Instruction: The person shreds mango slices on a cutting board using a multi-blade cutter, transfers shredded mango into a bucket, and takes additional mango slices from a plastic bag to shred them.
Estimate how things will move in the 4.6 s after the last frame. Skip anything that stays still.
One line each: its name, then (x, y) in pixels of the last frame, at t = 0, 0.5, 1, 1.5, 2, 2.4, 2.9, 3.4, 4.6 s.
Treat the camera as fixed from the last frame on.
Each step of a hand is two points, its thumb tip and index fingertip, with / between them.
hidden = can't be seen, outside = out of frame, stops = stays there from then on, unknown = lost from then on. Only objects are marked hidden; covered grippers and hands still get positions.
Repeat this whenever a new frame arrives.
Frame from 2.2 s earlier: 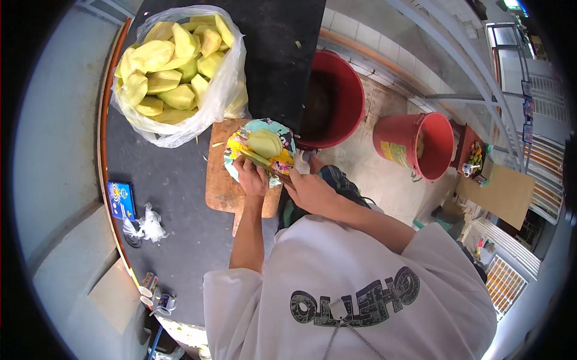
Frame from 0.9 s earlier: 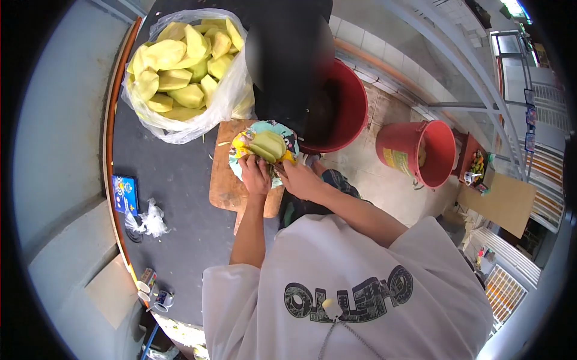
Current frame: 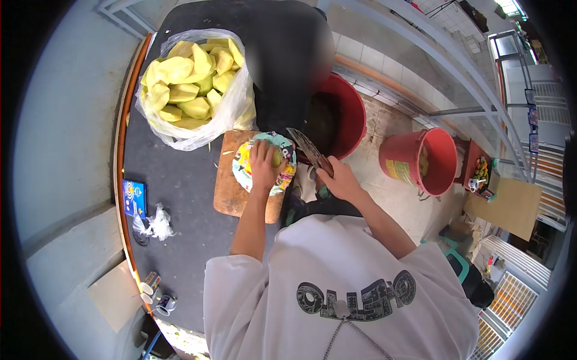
wooden-handled slotted knife: (309, 150) (292, 155) (285, 155) (276, 157) (273, 158) (278, 154) (279, 156) (275, 160) (278, 163)
left hand: (287, 161)/(276, 146) (268, 173)/(258, 160) (272, 171)/(272, 164) (273, 171)/(276, 158) (271, 166)/(272, 161) (269, 170)/(270, 164) (271, 170)/(270, 163) (271, 167)/(270, 163) (271, 173)/(271, 168)
right hand: (319, 171)/(327, 168) (300, 169)/(309, 162) (296, 168)/(304, 162) (291, 171)/(300, 162) (289, 172)/(297, 163) (294, 170)/(303, 162) (292, 173)/(300, 165) (290, 171)/(299, 165) (299, 175)/(298, 165)

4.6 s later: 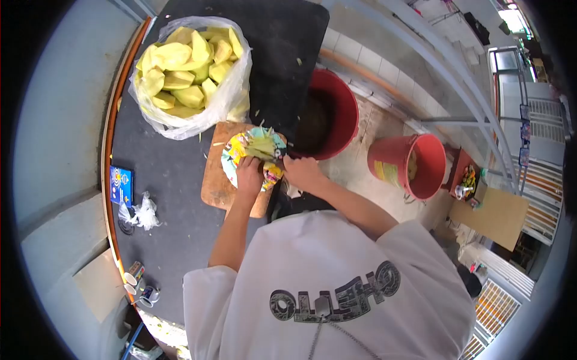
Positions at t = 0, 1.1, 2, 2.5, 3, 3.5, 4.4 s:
wooden-handled slotted knife: (269, 157) (269, 163) (267, 167) (266, 168) (267, 171) (264, 168) (308, 144)
left hand: (261, 167)/(261, 162) (262, 169)/(262, 163) (260, 166)/(260, 158) (259, 167)/(260, 156) (260, 172)/(262, 161) (257, 169)/(260, 158) (263, 160)/(261, 149)
right hand: (290, 171)/(289, 161) (288, 182)/(290, 173) (283, 178)/(289, 169) (280, 178)/(288, 170) (282, 181)/(288, 173) (277, 180)/(285, 172) (313, 161)/(321, 159)

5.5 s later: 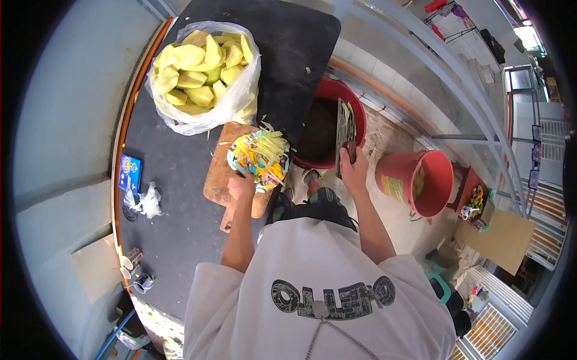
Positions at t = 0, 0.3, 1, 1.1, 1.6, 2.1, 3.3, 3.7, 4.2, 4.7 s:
wooden-handled slotted knife: (346, 135) (346, 143) (352, 135) (353, 139) (361, 146) (365, 150) (337, 137) (349, 148) (353, 154) (332, 135)
colorful cartoon-print cloth pad: (259, 160) (286, 135) (261, 91) (272, 98) (317, 104) (289, 82) (251, 156) (252, 157) (252, 157) (258, 155)
peeled mango slices: (268, 146) (289, 118) (298, 105) (299, 106) (327, 115) hidden hidden hidden hidden hidden
left hand: (247, 173)/(240, 171) (280, 139)/(275, 137) (277, 104)/(270, 100) (284, 111)/(279, 104) (323, 100)/(321, 98) (311, 84)/(305, 81) (272, 187)/(268, 171) (320, 152)/(346, 143) (300, 134)/(298, 113) (266, 165)/(252, 151)
right hand: (343, 149)/(346, 157) (343, 156)/(344, 163) (350, 145)/(353, 150) (351, 152)/(355, 157) (358, 159)/(358, 163) (363, 164)/(363, 170) (341, 158)/(346, 149) (353, 171)/(354, 158) (357, 180)/(359, 166) (339, 154)/(342, 143)

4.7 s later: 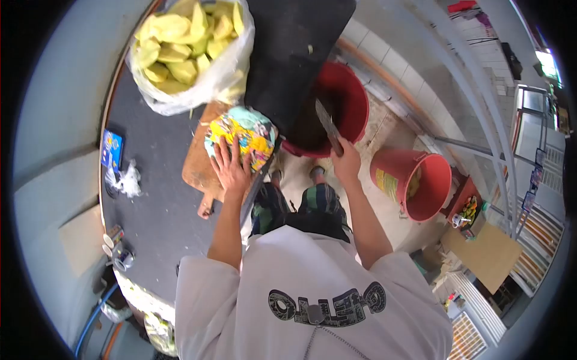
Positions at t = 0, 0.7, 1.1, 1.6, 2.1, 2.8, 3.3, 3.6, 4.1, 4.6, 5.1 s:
wooden-handled slotted knife: (328, 127) (330, 131) (327, 136) (323, 130) (323, 130) (321, 132) (321, 130) (321, 127) (326, 124) (263, 164) (259, 170)
peeled mango slices: hidden hidden hidden hidden hidden hidden hidden hidden (190, 52) (230, 153) (237, 154)
teal plastic stool: hidden (305, 222) (306, 226) (307, 208) (298, 179) (294, 176) (292, 173) (292, 173) (292, 173) (292, 173) hidden
left hand: (249, 153)/(235, 136) (301, 207)/(302, 199) (304, 224)/(301, 218) (296, 205)/(292, 202) (291, 179)/(286, 177) (298, 176)/(296, 166) (158, 81)/(155, 77) (171, 53)/(165, 40) (194, 52)/(184, 42) (241, 160)/(227, 154) (240, 161)/(227, 153)
right hand: (333, 149)/(337, 137) (332, 144)/(335, 135) (325, 147)/(328, 138) (325, 146)/(327, 137) (324, 145)/(327, 136) (322, 143)/(326, 137) (323, 140)/(329, 136) (323, 139)/(329, 134) (326, 138)/(332, 133) (281, 182)/(281, 164) (277, 189)/(274, 171)

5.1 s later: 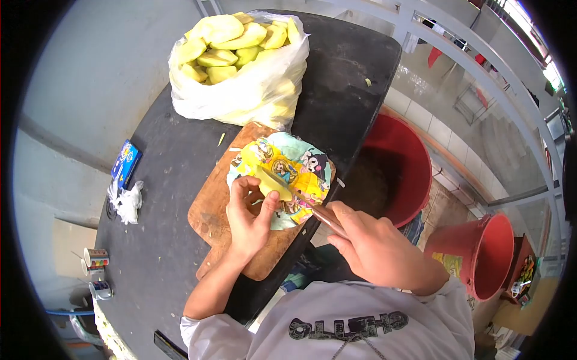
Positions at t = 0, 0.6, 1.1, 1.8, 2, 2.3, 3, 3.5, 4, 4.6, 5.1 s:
wooden-handled slotted knife: (308, 205) (306, 201) (301, 198) (290, 177) (290, 174) (301, 201) (288, 178) (300, 205) (284, 187) (292, 196) (287, 190)
peeled mango slices: (273, 184) (277, 191) (275, 180) (274, 177) (277, 178) (275, 180) (279, 165) (277, 169) (273, 164) (271, 168) (269, 170)
right hand: (336, 243)/(335, 207) (333, 247)/(339, 207) (341, 243)/(332, 207) (323, 209)/(320, 184) (318, 207)/(321, 187) (333, 248)/(336, 207) (318, 206)/(319, 186) (342, 247)/(340, 216) (317, 219)/(320, 196) (326, 247)/(329, 206) (317, 229)/(320, 201)

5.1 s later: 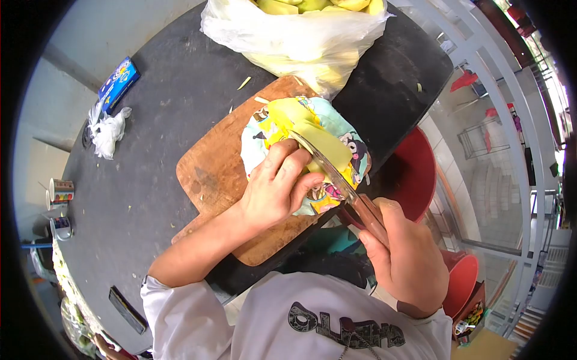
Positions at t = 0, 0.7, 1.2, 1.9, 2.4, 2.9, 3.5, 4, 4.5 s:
wooden-handled slotted knife: (338, 180) (362, 170) (401, 177) (411, 188) (404, 188) (403, 194) (386, 159) (354, 137) (349, 144)
peeled mango slices: (313, 144) (310, 142) (327, 143) (308, 115) (303, 123) (306, 140) (327, 161) (325, 149) (324, 148)
left hand: (318, 179)/(312, 153) (315, 172)/(308, 155) (334, 165)/(331, 131) (321, 128)/(317, 94) (310, 141)/(311, 108) (310, 150)/(315, 125) (323, 188)/(331, 172) (326, 188)/(334, 170) (326, 186)/(337, 155)
right hand: (362, 239)/(375, 208) (378, 217)/(386, 203) (414, 228)/(417, 203) (421, 229)/(422, 210) (412, 231)/(414, 212) (410, 233)/(414, 214) (404, 198)/(413, 181) (379, 166)/(393, 151) (375, 171)/(389, 155)

